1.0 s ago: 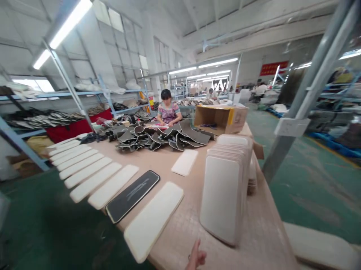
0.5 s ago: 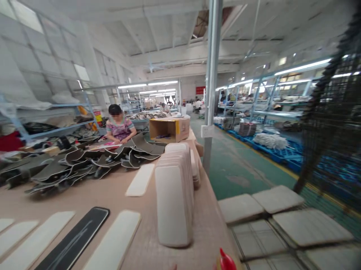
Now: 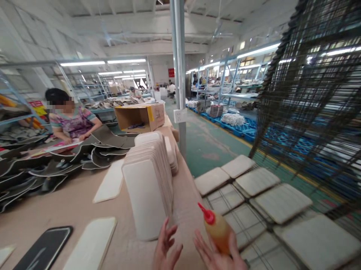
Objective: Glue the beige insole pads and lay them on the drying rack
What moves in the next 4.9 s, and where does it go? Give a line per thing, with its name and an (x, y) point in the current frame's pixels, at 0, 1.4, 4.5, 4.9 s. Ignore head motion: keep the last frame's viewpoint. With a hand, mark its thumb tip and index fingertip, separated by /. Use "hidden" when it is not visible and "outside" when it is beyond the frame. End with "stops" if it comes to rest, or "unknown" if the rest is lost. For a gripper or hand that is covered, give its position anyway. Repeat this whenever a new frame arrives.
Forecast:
amber glue bottle with red nozzle: (219, 231) (230, 250) (285, 241) (298, 259)
beige insole pad: (144, 200) (144, 200) (169, 235) (193, 260)
left hand: (177, 241)/(167, 221) (193, 237)/(195, 241) (159, 215)/(168, 210) (186, 265)/(186, 256)
right hand: (230, 234)/(216, 230) (240, 260)/(225, 254) (296, 259)/(283, 241) outside/(299, 259)

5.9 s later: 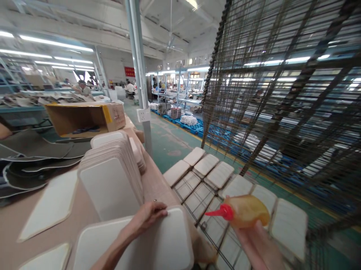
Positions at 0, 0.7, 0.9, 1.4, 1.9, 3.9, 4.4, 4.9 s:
amber glue bottle with red nozzle: (244, 211) (255, 204) (261, 202) (257, 201) (253, 197) hidden hidden (259, 214)
beige insole pad: (138, 245) (153, 268) outside outside (163, 264) (151, 258) (146, 256) (144, 248)
left hand: (167, 212)/(160, 219) (192, 236)/(181, 240) (202, 239)/(193, 241) (207, 246)/(202, 245) (204, 243)/(201, 240) (179, 208)/(177, 219) (176, 203)/(174, 213) (168, 195)/(167, 204)
right hand: (256, 219)/(246, 208) (271, 212)/(258, 198) (278, 211)/(265, 191) (273, 208)/(262, 194) (268, 203)/(257, 186) unknown

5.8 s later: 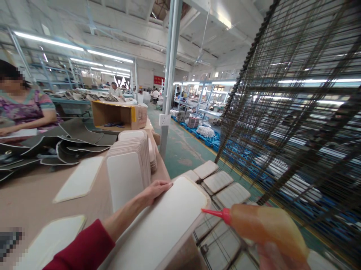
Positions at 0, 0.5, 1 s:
amber glue bottle with red nozzle: (264, 228) (253, 225) (244, 222)

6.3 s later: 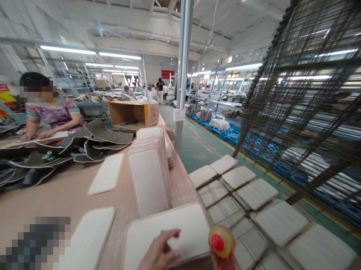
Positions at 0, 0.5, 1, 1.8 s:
amber glue bottle with red nozzle: hidden hidden (296, 227) (332, 248)
beige insole pad: (168, 236) (175, 236) (160, 233) outside
left hand: (179, 248)/(180, 228) (186, 217)/(183, 217) (194, 221)/(187, 220) outside

